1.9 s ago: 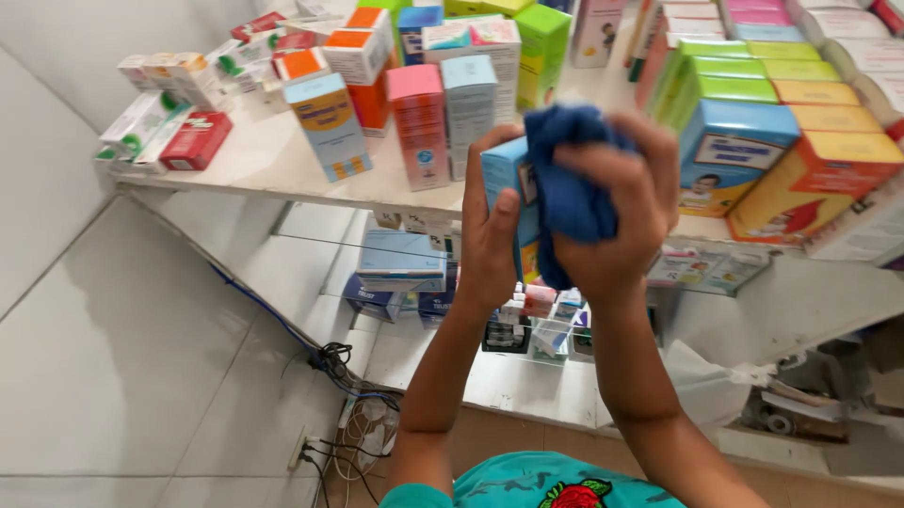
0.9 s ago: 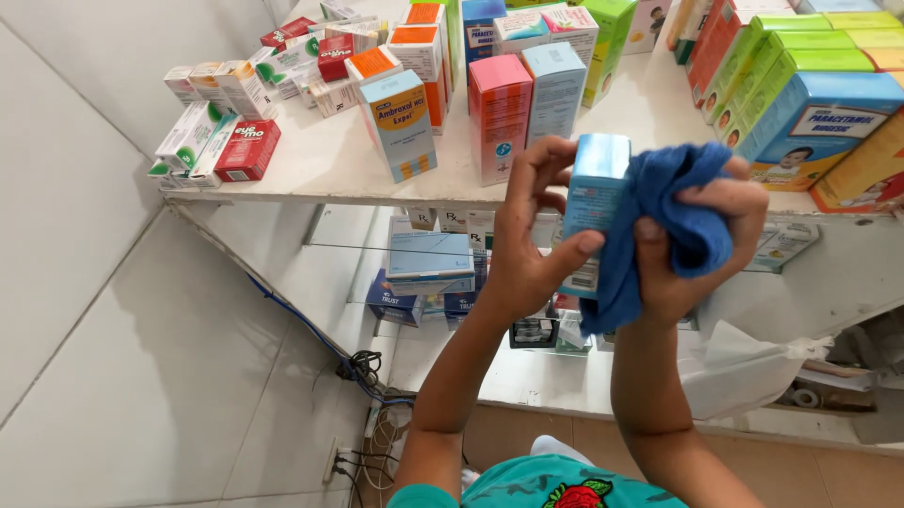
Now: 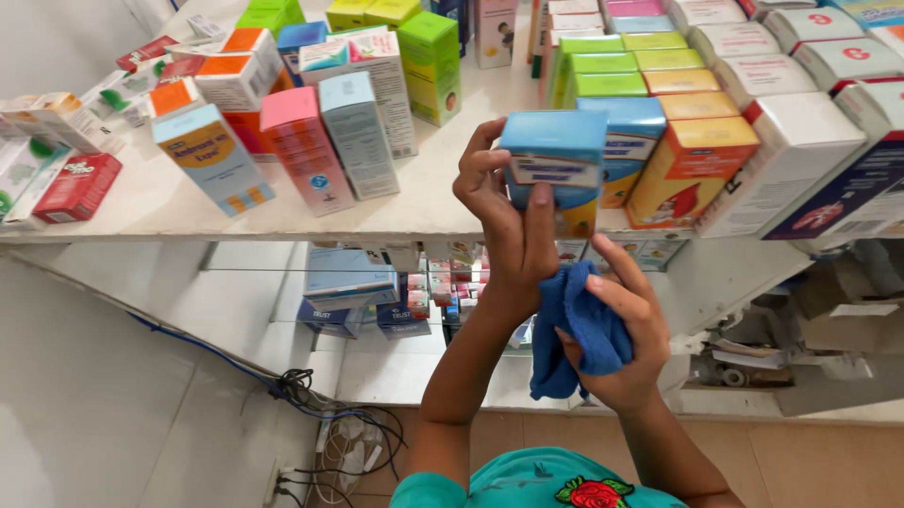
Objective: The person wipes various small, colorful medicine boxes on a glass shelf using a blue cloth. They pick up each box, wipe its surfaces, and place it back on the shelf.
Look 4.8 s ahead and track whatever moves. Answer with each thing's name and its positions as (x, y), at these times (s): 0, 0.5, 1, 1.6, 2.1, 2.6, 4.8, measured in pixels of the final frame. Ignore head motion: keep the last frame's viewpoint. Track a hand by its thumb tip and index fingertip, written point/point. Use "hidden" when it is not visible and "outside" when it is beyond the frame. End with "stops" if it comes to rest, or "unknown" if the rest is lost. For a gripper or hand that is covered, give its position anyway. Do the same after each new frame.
blue cloth: (579, 332) (610, 319) (575, 314) (486, 209) (541, 64) outside hidden
light blue Paracetamol Biogesic box: (557, 169) (611, 168) (579, 176) stops
pair of dark blue medicine boxes: (449, 17) (449, 17) (449, 17) (449, 17) (449, 17) outside (75, 209)
left hand: (543, 184)/(503, 152) (629, 194)/(550, 111) (559, 212)/(510, 118) (230, 128)/(198, 47) outside (436, 7)/outside (11, 281)/outside
right hand: (551, 324)/(585, 280) (583, 310)/(619, 242) (570, 311)/(625, 309) (510, 229)/(456, 218) unknown

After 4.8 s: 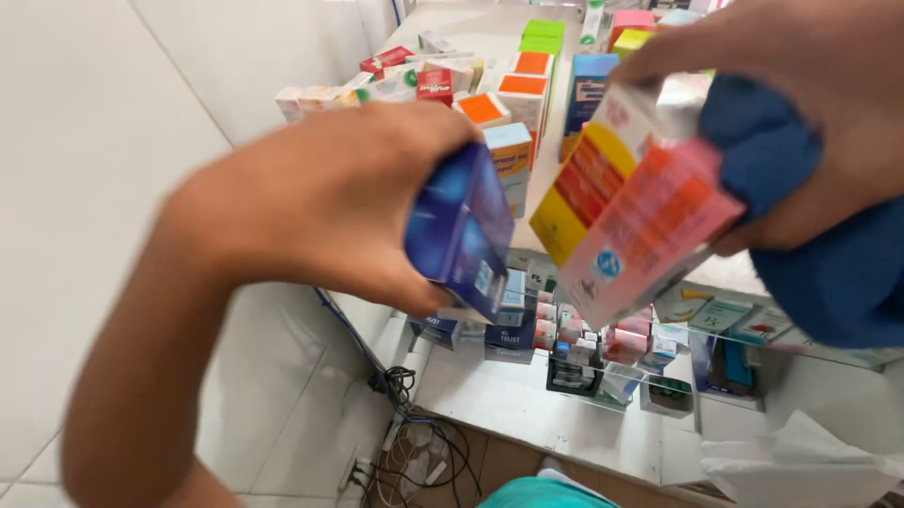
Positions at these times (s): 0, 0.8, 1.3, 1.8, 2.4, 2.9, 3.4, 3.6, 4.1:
blue cloth: hidden (516, 99) (512, 61) (711, 66) (678, 205) (874, 413) outside (835, 461) (743, 414)
pale blue Ambroxol box with orange stripes: (510, 162) (510, 162) (510, 162) (498, 197) (638, 100) (779, 337) (759, 425) (731, 390) (687, 351)
pair of dark blue medicine boxes: (460, 233) (361, 108) (356, 136) stops
left hand: (448, 308)/(451, 173) (364, 157)/(342, 83) (369, 91)/outside (479, 203)/(498, 163) (593, 118)/(656, 97) (817, 383)/(800, 309) (820, 454)/(746, 349) (775, 400)/(718, 316) (736, 379)/(672, 263)

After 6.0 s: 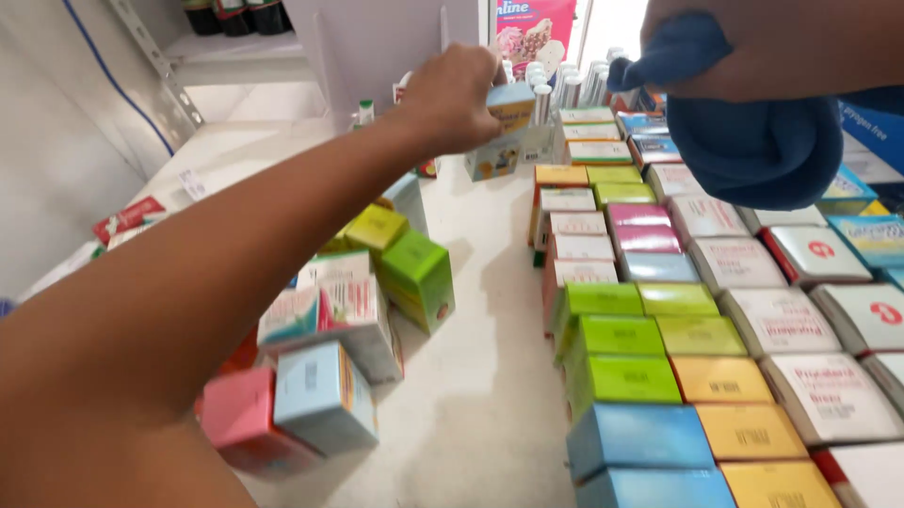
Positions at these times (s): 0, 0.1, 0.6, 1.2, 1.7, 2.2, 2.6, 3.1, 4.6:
blue cloth: (742, 127) (730, 129) (676, 156) (635, 142) (570, 321) outside outside outside outside
pale blue Ambroxol box with orange stripes: (501, 130) (511, 136) (535, 179) (525, 185) stops
pink medicine box: (250, 421) (250, 421) (250, 421) (250, 421) (250, 421) (278, 432) outside outside outside
left hand: (484, 127)/(490, 94) (491, 136)/(496, 110) (532, 153)/(537, 156) (423, 133)/(412, 112) (333, 456)/(328, 370) outside/(141, 456) outside outside outside/(285, 496)
right hand: (768, 126)/(760, 83) (693, 111)/(686, 71) (634, 128)/(609, 96) (609, 125)/(558, 95) (566, 295)/(480, 269) (396, 484)/(272, 448) outside outside outside

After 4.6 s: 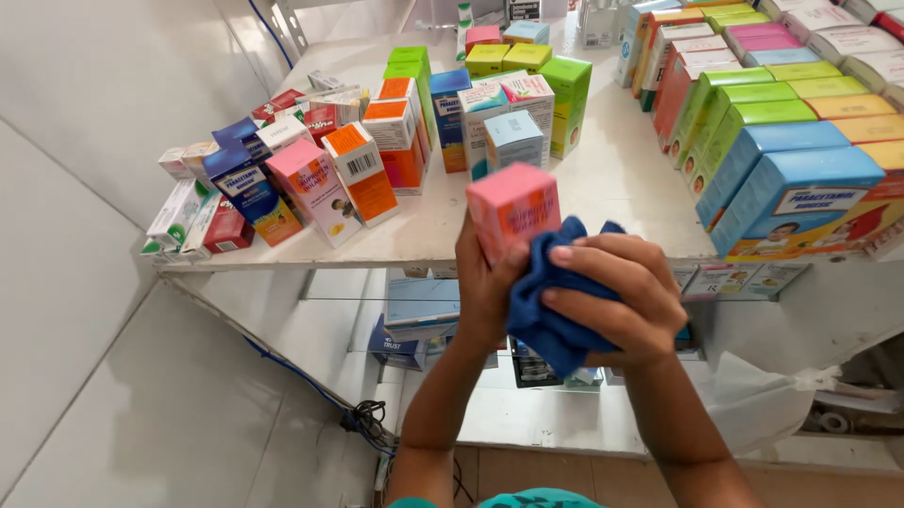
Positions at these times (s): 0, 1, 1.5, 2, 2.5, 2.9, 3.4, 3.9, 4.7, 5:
blue cloth: (561, 299) (682, 241) (640, 295) (634, 285) (674, 261) (699, 291) (691, 274) (589, 132) (503, 243) (523, 233)
pink medicine box: (513, 219) (592, 247) (567, 230) (615, 181) (667, 156) (711, 149) (697, 154) stops
pale blue Ambroxol box with mother and child picture: (514, 141) (514, 141) (514, 141) (514, 141) (514, 141) (514, 141) (514, 141) (504, 146) (453, 165) (491, 244)
left hand: (524, 250)/(509, 190) (619, 290)/(594, 220) (576, 267)/(580, 220) (629, 200)/(594, 142) (678, 186)/(645, 105) (712, 193)/(730, 88) (650, 183)/(655, 132) (523, 161)/(482, 106) (401, 151)/(386, 90) (492, 263)/(481, 163)
right hand: (541, 327)/(542, 293) (646, 245)/(661, 225) (629, 332)/(621, 273) (614, 264)/(646, 264) (648, 269)/(676, 198) (678, 307)/(709, 214) (675, 283)/(680, 222) (566, 124)/(593, 107) (484, 235)/(494, 207) (491, 218)/(510, 195)

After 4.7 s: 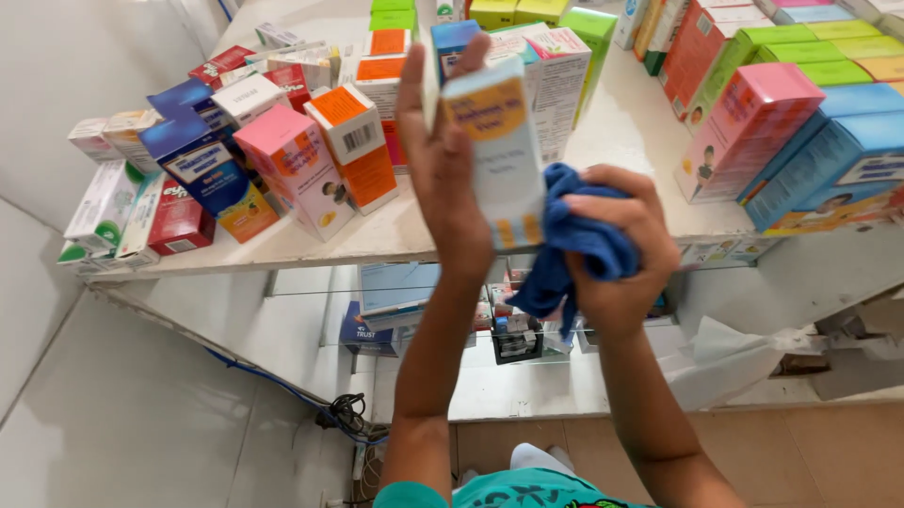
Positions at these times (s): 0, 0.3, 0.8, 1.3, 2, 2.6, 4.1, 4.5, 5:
blue cloth: (576, 243) (624, 233) (582, 296) (559, 288) (756, 304) (793, 266) (766, 293) (821, 305) (848, 320)
pale blue Ambroxol box with mother and child picture: (497, 152) (546, 244) (527, 209) (515, 180) (683, 205) (529, 262) (647, 254) (689, 229) (752, 142)
left hand: (467, 136)/(439, 61) (587, 270)/(558, 151) (542, 224)/(491, 125) (504, 190)/(487, 118) (686, 211)/(691, 148) (504, 296)/(509, 259) (716, 315)/(668, 191) (732, 245)/(698, 179) (811, 207)/(725, 127)
right hand: (550, 234)/(568, 202) (579, 216)/(612, 189) (550, 274)/(572, 253) (539, 274)/(561, 252) (737, 293)/(750, 271) (802, 265)/(761, 217) (722, 266)/(743, 252) (788, 297)/(795, 254) (825, 331)/(819, 275)

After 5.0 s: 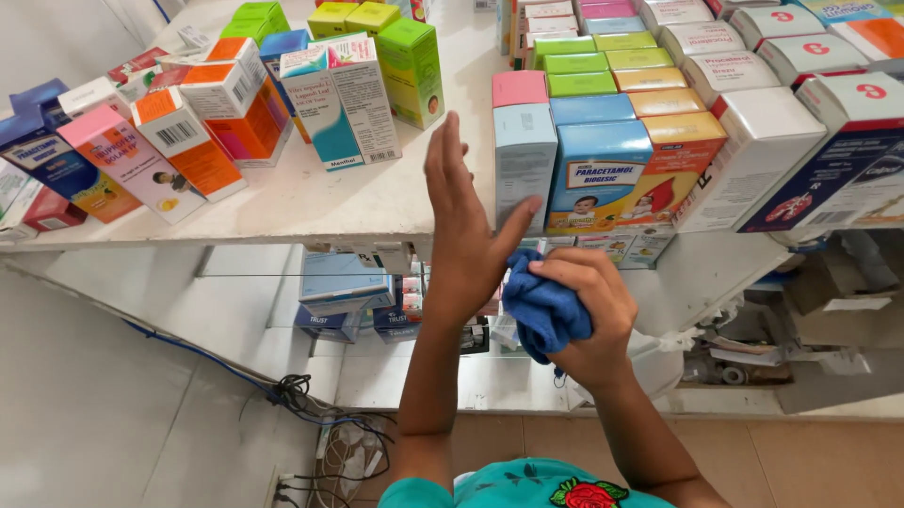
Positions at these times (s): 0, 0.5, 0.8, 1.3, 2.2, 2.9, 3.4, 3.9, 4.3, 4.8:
blue cloth: (544, 305) (486, 297) (415, 219) (323, 146) (267, 130) (521, 248) (418, 336) (276, 233) (238, 238) (223, 223)
white and teal Lagundi box: (321, 110) (321, 110) (321, 110) (289, 118) (255, 119) (400, 318) (393, 281) (285, 235) (204, 162) (240, 139)
left hand: (541, 198)/(461, 120) (520, 198)/(473, 125) (322, 121)/(248, 54) (303, 153)/(257, 85) (211, 93)/(249, 58) (366, 322)/(368, 256) (380, 303)/(384, 247) (264, 226)/(263, 170) (220, 202)/(187, 124) (199, 157)/(266, 146)
right hand: (516, 313)/(533, 262) (458, 305)/(477, 255) (388, 205)/(406, 176) (312, 137)/(317, 102) (227, 108)/(269, 83) (489, 221)/(528, 199) (403, 378)/(400, 287) (249, 276)/(284, 189) (198, 245)/(247, 198) (208, 216)/(209, 179)

